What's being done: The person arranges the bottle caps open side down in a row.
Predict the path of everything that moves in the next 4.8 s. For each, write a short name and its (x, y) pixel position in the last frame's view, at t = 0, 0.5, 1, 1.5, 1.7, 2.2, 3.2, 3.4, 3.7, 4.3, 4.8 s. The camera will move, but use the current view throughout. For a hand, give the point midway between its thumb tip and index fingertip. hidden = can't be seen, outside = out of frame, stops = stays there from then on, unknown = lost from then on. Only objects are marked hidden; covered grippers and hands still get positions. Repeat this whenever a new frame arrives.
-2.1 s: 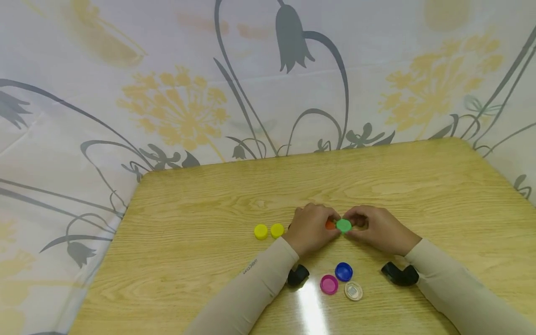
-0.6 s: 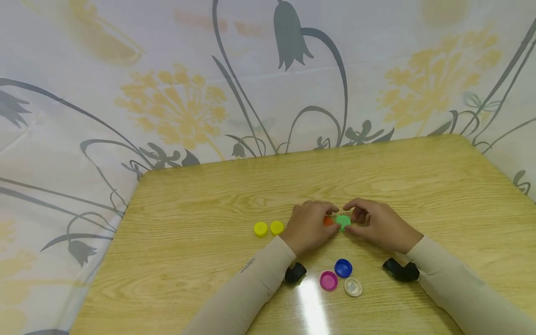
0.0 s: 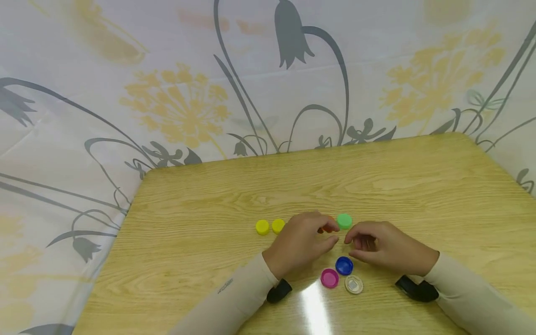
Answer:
dark blue bottle cap: (344, 266) (345, 265) (340, 263) (339, 260) (339, 258) (339, 257) (340, 249) (339, 246) (340, 244) (343, 240) (343, 239)
left hand: (340, 234) (345, 259) (344, 261) (343, 258) (342, 256) (340, 256) (342, 252) (342, 248) (343, 244) (342, 236) (343, 239)
right hand: (347, 248) (349, 261) (346, 261) (345, 260) (345, 258) (343, 257) (344, 252) (343, 246) (345, 242) (347, 238) (349, 238)

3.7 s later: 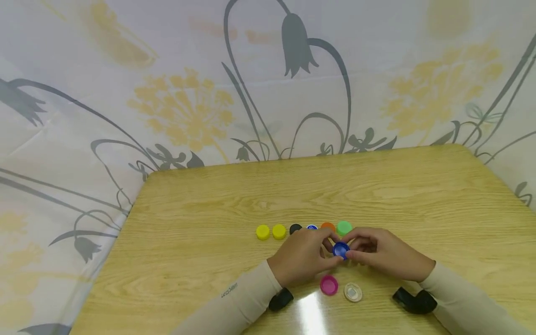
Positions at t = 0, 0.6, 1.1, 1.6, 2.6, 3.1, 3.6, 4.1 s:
dark blue bottle cap: (340, 250) (342, 246) (343, 245) (342, 244) (344, 239) (351, 229) (359, 223) (361, 226)
left hand: (343, 250) (342, 243) (343, 245) (342, 244) (343, 241) (349, 228) (357, 223) (360, 225)
right hand: (345, 249) (347, 245) (349, 245) (349, 242) (345, 238) (351, 229) (359, 224) (361, 225)

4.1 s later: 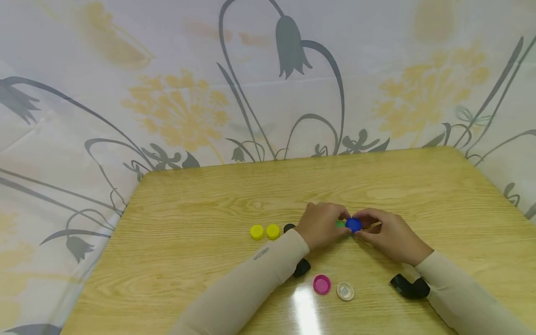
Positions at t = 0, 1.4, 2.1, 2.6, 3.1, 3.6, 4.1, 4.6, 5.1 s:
pink bottle cap: (322, 285) (322, 285) (322, 285) (322, 285) (322, 284) (321, 283) (321, 273) (322, 261) (321, 258)
left hand: (353, 224) (353, 225) (333, 237) (323, 265) (322, 281) (319, 283) (320, 274) (321, 258) (321, 255)
right hand: (354, 225) (355, 227) (336, 241) (327, 269) (323, 281) (322, 282) (322, 275) (322, 262) (324, 258)

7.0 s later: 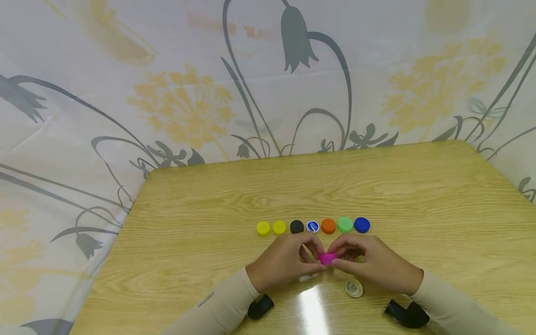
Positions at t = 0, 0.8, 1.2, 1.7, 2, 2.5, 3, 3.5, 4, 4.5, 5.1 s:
pink bottle cap: (328, 259) (328, 257) (327, 257) (327, 254) (333, 241) (357, 217) (372, 212) (379, 217) (379, 223) stops
left hand: (325, 262) (327, 259) (329, 257) (330, 255) (337, 242) (358, 218) (372, 213) (377, 220) (376, 225) (377, 223) (345, 220)
right hand: (331, 258) (331, 258) (331, 258) (331, 255) (337, 244) (359, 219) (374, 213) (379, 218) (380, 224) (379, 224) (367, 240)

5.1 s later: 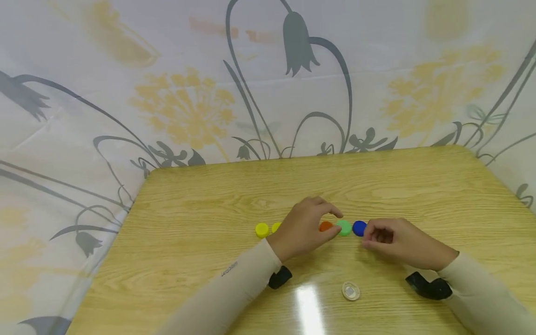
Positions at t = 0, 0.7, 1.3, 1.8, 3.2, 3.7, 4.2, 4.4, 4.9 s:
cream white bottle cap: (351, 291) (351, 290) (341, 288) (335, 272) (332, 259) stops
left hand: (343, 223) (325, 275) (325, 279) (329, 276) (328, 262) (326, 259) (326, 257) (326, 255) (328, 252)
right hand: (365, 243) (352, 292) (340, 290) (333, 275) (332, 263) stops

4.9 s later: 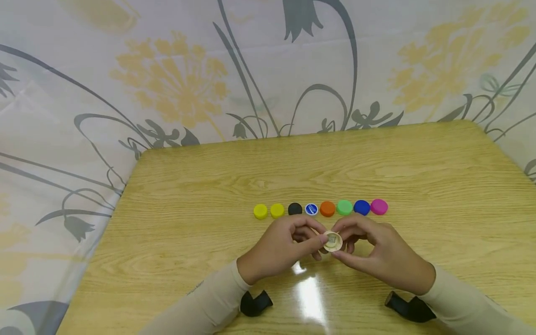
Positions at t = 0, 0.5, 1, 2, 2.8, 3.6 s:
cream white bottle cap: (332, 241) (333, 240) (333, 242) (330, 237) (326, 238) (252, 214)
left hand: (330, 237) (331, 239) (332, 246) (331, 239) (329, 239) (255, 217)
right hand: (335, 244) (334, 243) (335, 241) (335, 240) (330, 239) (256, 217)

